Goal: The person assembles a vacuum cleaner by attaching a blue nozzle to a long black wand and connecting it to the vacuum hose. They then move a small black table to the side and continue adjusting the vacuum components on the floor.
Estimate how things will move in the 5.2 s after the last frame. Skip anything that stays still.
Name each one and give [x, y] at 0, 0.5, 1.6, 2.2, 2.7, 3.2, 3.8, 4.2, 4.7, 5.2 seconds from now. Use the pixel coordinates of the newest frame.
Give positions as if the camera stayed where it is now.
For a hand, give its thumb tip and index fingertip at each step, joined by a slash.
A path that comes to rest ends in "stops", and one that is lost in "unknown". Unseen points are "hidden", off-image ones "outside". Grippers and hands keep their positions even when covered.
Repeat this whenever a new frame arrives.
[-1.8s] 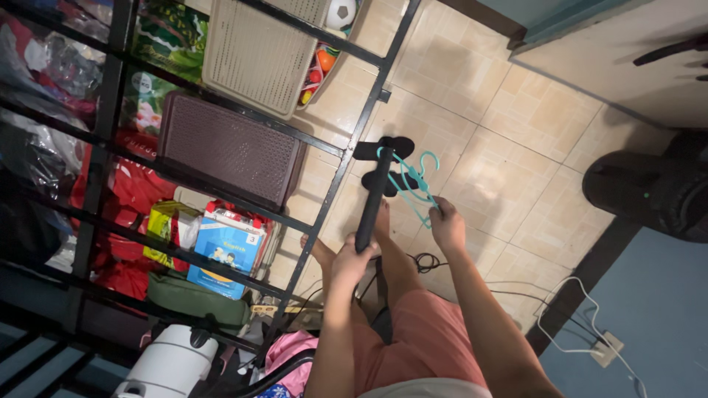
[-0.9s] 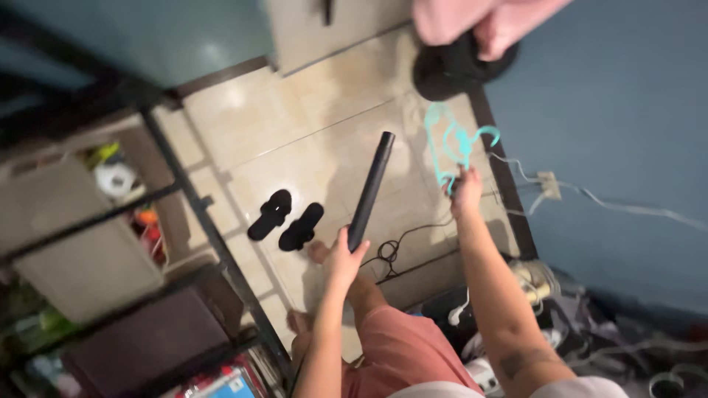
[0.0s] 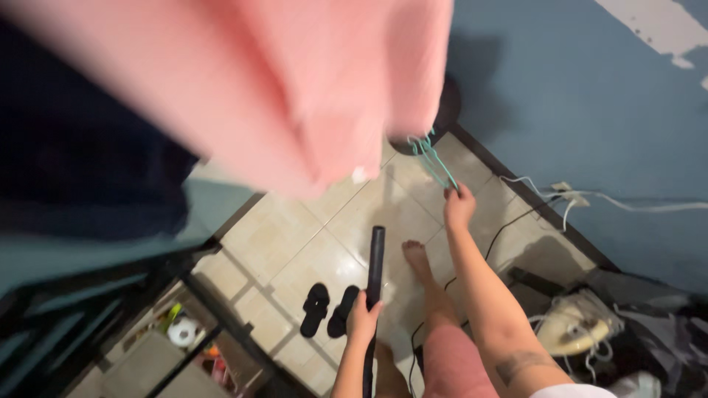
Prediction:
teal plastic hangers: [431, 160] [420, 138] hidden hidden hidden hidden hidden hidden hidden hidden
black vacuum wand with hose: [375, 271] [383, 260] outside outside outside outside outside outside outside outside
left hand: [381, 301]/[367, 292] [392, 281]/[381, 274] outside outside outside outside outside outside outside outside
right hand: [452, 186]/[450, 178] [435, 157]/[458, 129] outside outside outside outside outside outside outside outside

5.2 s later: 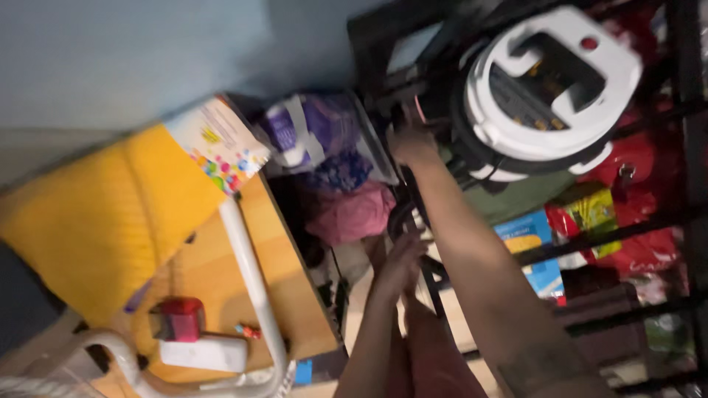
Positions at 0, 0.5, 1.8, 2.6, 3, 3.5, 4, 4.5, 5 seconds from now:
black vacuum wand with hose: [414, 190] [411, 199] [403, 211] [391, 190] [384, 186] [425, 214] [417, 223] [417, 216] [435, 264]
white canister vacuum cleaner: [548, 94] [548, 94] [548, 94] [548, 94] [548, 94] [548, 94] [548, 94] [538, 116] [560, 209]
left hand: [420, 242]/[423, 230] [453, 240]/[443, 217] [452, 270]/[438, 247] [411, 230]/[393, 211] [400, 228]/[384, 216] [440, 324]/[441, 296] [433, 265]/[428, 260] [435, 271]/[430, 265] [432, 385]/[421, 373]
right hand: [395, 133]/[407, 123] [402, 145]/[407, 137] [398, 159]/[395, 139] [389, 134]/[388, 135] [391, 124]/[392, 120] [430, 236]/[433, 218] [533, 183]/[552, 161] [572, 62]/[583, 53] [547, 229]/[565, 207]

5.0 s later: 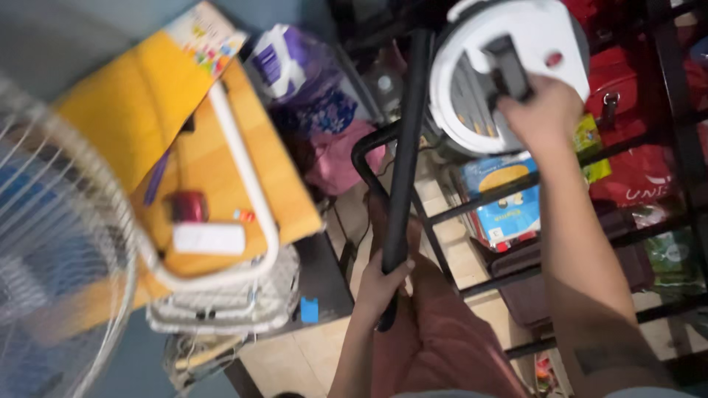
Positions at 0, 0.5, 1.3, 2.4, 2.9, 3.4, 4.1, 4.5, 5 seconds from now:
black vacuum wand with hose: [407, 155] [391, 279] outside outside outside [342, 392] [346, 379] [391, 391] [350, 362]
white canister vacuum cleaner: [507, 75] [512, 311] outside outside stops
left hand: [410, 261]/[402, 258] outside outside outside outside outside outside outside outside
right hand: [501, 102]/[516, 81] [524, 328]/[530, 310] outside outside outside outside outside/[339, 392] outside outside

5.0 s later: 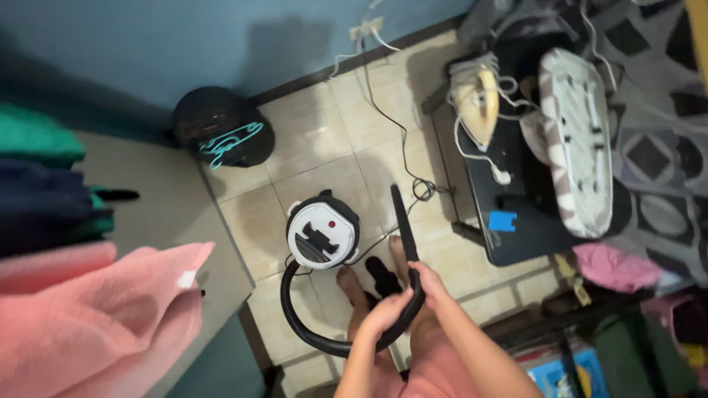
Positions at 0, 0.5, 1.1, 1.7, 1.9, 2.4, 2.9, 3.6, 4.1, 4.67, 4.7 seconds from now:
black vacuum wand with hose: [408, 245] [384, 227] [366, 259] [322, 267] [316, 273] [246, 228] [211, 250] stops
black power cord: [423, 189] [423, 189] [423, 189] [423, 189] [423, 189] [423, 189] [423, 189] [422, 187] [300, 204] [245, 204] [245, 204]
left hand: [410, 290]/[414, 306] [394, 267]/[382, 255] [363, 254]/[371, 253] [319, 270]/[325, 273] [322, 289]/[297, 274] [243, 305]/[224, 301] [379, 284]/[366, 254] [438, 202]/[440, 191] [411, 222]/[407, 214] [492, 246]/[486, 249] [493, 246]/[487, 248]
right hand: [410, 262]/[406, 269] [403, 289]/[399, 283] [359, 269]/[366, 253] [318, 280]/[320, 268] [307, 284]/[311, 275] [311, 307]/[312, 298] [417, 268]/[414, 265] [432, 221]/[428, 218] [433, 236]/[428, 234] [540, 255]/[525, 245] [539, 252]/[527, 240]

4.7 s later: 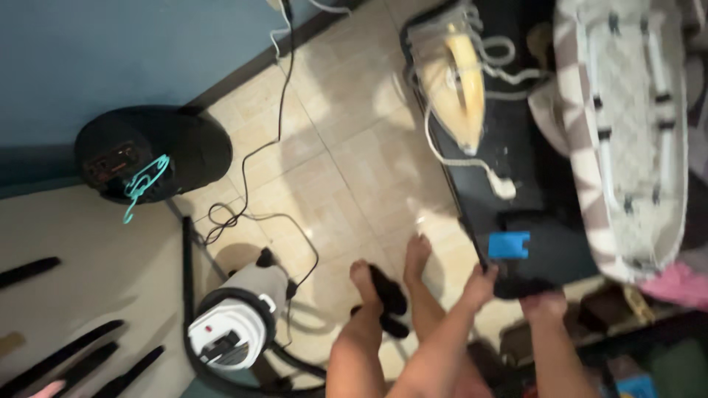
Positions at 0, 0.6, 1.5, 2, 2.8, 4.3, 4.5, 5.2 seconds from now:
small black table: [531, 155] [460, 127] [446, 118] [410, 67] [368, 59] [354, 58] [354, 58] [359, 53]
small patterned ironing board: [622, 138] [622, 138] [545, 151] [505, 150] [428, 194] outside outside outside
left hand: [495, 265]/[490, 263] [359, 225]/[352, 222] [333, 219]/[354, 221] [255, 125]/[275, 139] [255, 153]/[231, 145] [462, 107]/[453, 92] [353, 174]/[345, 188] [331, 164]/[329, 174]
right hand: [557, 273]/[541, 254] [444, 256]/[451, 256] [490, 242]/[525, 226] [450, 237]/[478, 228] [429, 210]/[451, 204] outside [514, 65]/[531, 58] [504, 58]/[474, 62]

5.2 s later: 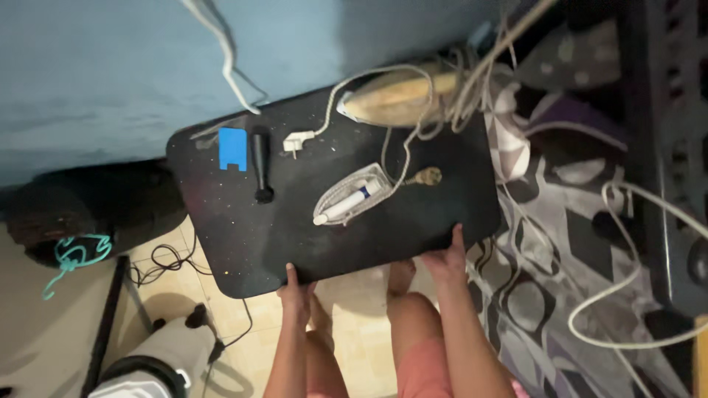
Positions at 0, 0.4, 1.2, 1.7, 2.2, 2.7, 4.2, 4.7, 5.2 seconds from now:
black vacuum wand with hose: [106, 321] [106, 321] [106, 321] [106, 321] [136, 356] [208, 318] [328, 347] [229, 301] [198, 320]
small black table: [337, 177] [337, 178] [328, 192] stops
left hand: [290, 262]/[287, 262] [306, 263]/[310, 273] outside outside outside outside [237, 363]/[234, 353] outside/[202, 386] outside
right hand: [461, 222]/[438, 209] [445, 237]/[440, 243] [305, 352]/[307, 332] outside outside outside [168, 396]/[160, 375] [200, 397]/[201, 367] outside

